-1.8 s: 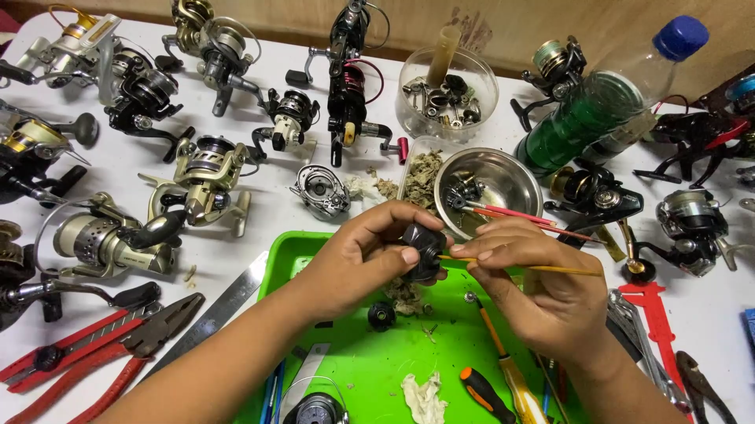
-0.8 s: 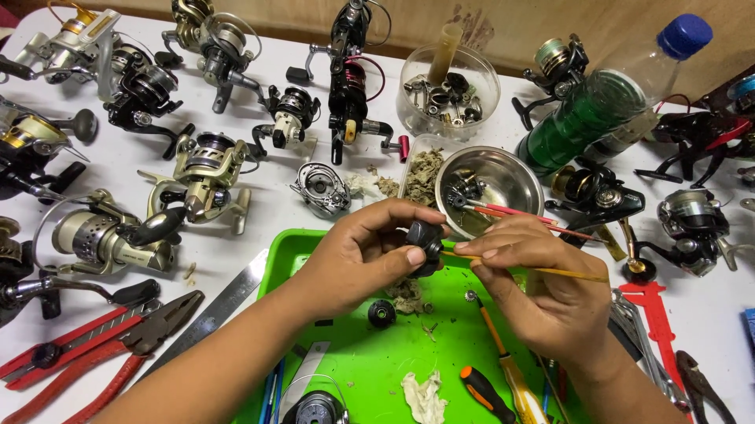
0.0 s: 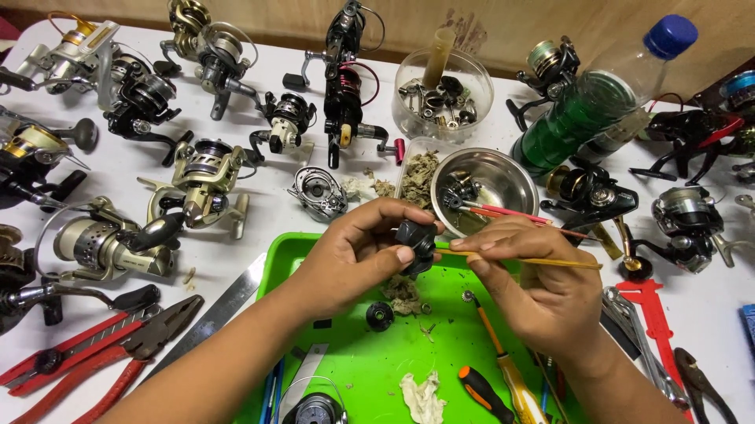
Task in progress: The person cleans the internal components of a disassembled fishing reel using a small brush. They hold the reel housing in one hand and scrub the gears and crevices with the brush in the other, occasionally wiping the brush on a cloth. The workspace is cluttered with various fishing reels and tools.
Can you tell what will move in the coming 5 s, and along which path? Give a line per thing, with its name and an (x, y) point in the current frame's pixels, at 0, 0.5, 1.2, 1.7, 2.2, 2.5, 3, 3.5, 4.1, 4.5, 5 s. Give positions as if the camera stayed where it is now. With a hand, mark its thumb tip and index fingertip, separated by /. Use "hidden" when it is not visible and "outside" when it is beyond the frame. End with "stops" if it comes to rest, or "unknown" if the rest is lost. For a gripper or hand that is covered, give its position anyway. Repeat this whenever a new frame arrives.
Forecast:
dark gray fishing reel housing: (416, 246) (424, 243) (425, 248) (416, 262) (417, 267) (417, 244) (416, 240) (423, 263) stops
small yellow-handled brush: (517, 259) (531, 257) (510, 265) (501, 267) (502, 271) (548, 247) (551, 249) (516, 253) (493, 266) (488, 282) (482, 288)
left hand: (411, 252)/(426, 224) (407, 234)/(430, 219) (409, 237)/(430, 224) (402, 242)/(441, 239) (407, 245)/(443, 243) (401, 233)/(432, 211) (421, 259)/(428, 221) (429, 290)/(439, 210) (428, 289)/(436, 209) (430, 289)/(437, 214) (436, 292)/(433, 212)
right hand: (474, 262)/(490, 256) (485, 256)/(507, 249) (464, 256)/(481, 252) (462, 269)/(471, 261) (461, 280)/(468, 270) (499, 248)/(519, 245) (507, 254)/(516, 244) (474, 261)/(490, 247) (460, 268)/(457, 258) (457, 275)/(454, 272) (449, 279)/(451, 271)

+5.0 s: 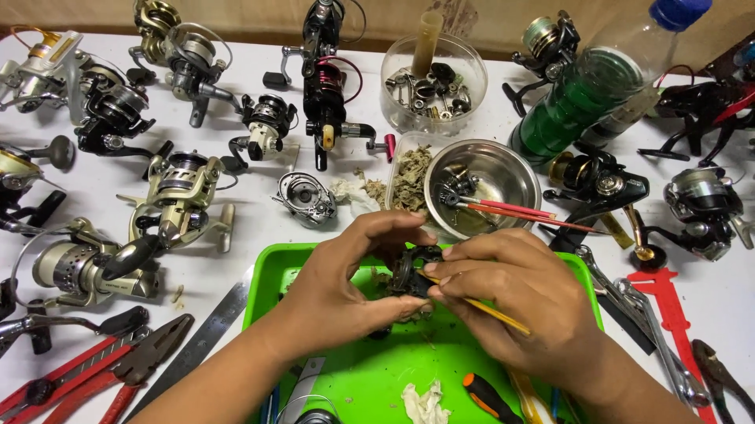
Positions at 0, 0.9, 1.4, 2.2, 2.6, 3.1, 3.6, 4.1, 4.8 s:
small yellow-handled brush: (477, 304) (487, 282) (484, 267) (478, 274) (483, 270) (489, 270) (485, 276) (486, 277) (490, 272)
right hand: (440, 295)/(442, 288) (449, 279)/(450, 267) (444, 279)/(454, 248) (442, 281)/(456, 263) stops

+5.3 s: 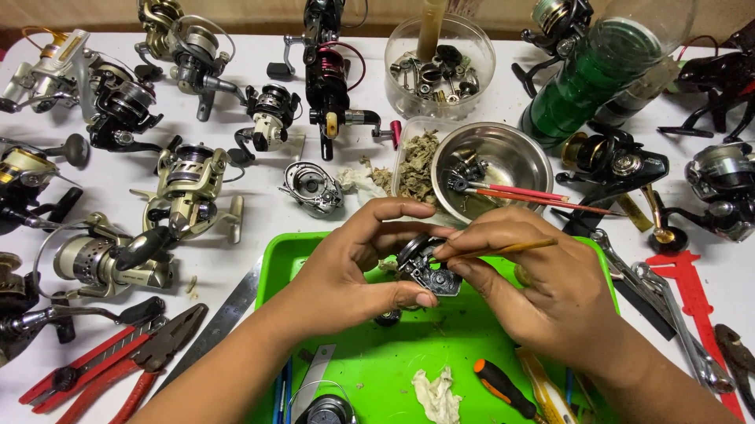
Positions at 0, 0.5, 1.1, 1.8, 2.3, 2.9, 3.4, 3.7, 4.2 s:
small yellow-handled brush: (493, 250) (501, 247) (495, 259) (493, 259) (491, 266) (494, 272) (502, 296) (498, 298) (498, 303)
left hand: (431, 302)/(428, 214) (432, 303)/(429, 217) (434, 311)/(426, 209) (439, 318)/(428, 215) (437, 315)/(428, 214) (438, 311)/(425, 222) (436, 310)/(420, 225) (433, 307)/(414, 221) (435, 310)/(412, 220)
right hand: (454, 266)/(451, 245) (464, 265)/(455, 238) (454, 268)/(455, 246) (453, 269)/(452, 250) (452, 272)/(456, 256) (459, 276)/(459, 267) (465, 286)/(456, 284) (459, 291)/(457, 283) (458, 295)/(458, 288)

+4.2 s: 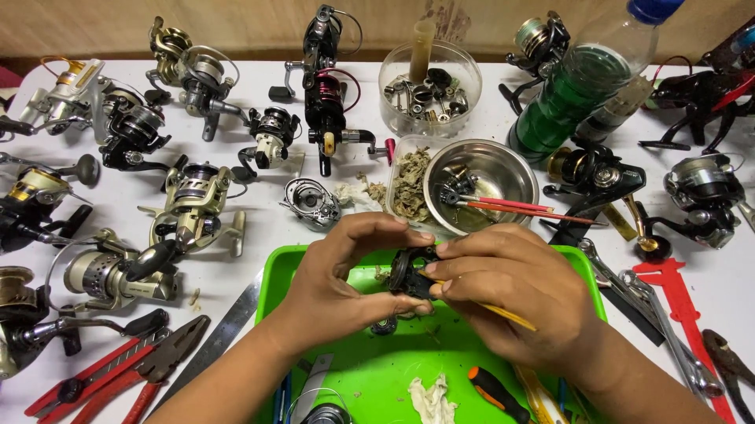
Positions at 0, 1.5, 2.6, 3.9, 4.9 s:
dark gray fishing reel housing: (413, 273) (410, 267) (355, 196) (363, 206) (407, 263)
small yellow-handled brush: (481, 304) (477, 308) (434, 268) (427, 262) (508, 242)
left hand: (425, 314)/(402, 229) (421, 312)/(397, 217) (371, 221)/(322, 168) (381, 234)/(333, 173) (417, 301)/(416, 223)
right hand: (445, 298)/(444, 291) (445, 304)/(442, 295) (412, 294)/(409, 291) (411, 275)/(412, 285) (471, 258)/(476, 235)

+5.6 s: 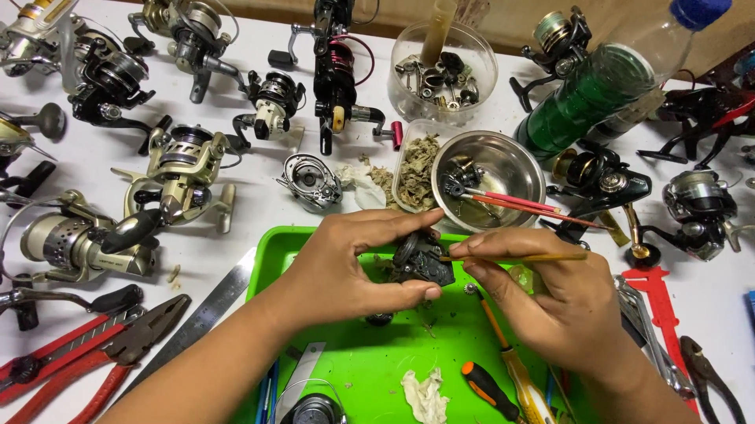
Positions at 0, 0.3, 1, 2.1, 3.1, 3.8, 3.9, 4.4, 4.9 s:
small yellow-handled brush: (512, 259) (513, 289) (522, 295) (517, 305) (513, 299) (522, 287) (521, 286) (537, 271) (526, 270)
left hand: (436, 294)/(442, 213) (437, 296)/(442, 215) (438, 298)/(441, 220) (439, 295)/(438, 222) (438, 299)/(437, 226) (439, 302)/(442, 224) (440, 302)/(442, 228) (439, 296)/(443, 229) (440, 288)/(449, 232)
right hand: (474, 266)/(473, 250) (474, 283)/(462, 273) (476, 288)/(473, 284) (479, 296)/(472, 286) (474, 295)/(472, 288) (478, 283)/(484, 277) (476, 284)/(481, 276) (497, 273)/(493, 262) (486, 270)/(482, 253)

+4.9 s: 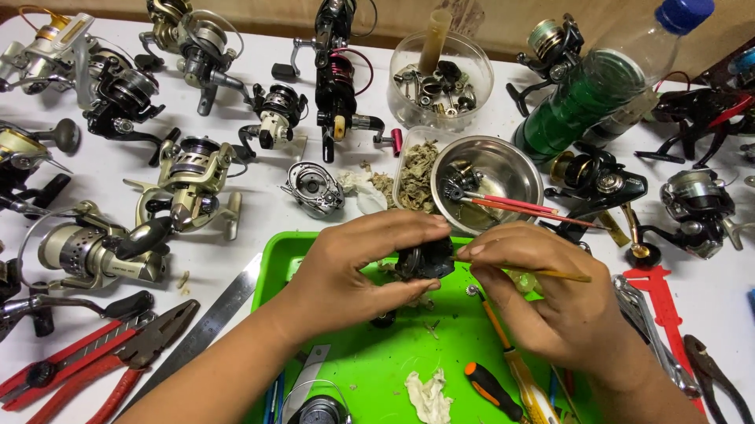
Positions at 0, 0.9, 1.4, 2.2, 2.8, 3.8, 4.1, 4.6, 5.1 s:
right hand: (482, 270)/(477, 253) (474, 275)/(472, 259) (481, 277)/(477, 267) (481, 274)/(473, 267) (480, 279)/(468, 270) (481, 275)/(477, 268) (475, 282)/(471, 271) (480, 276)/(473, 265) (471, 281)/(472, 270)

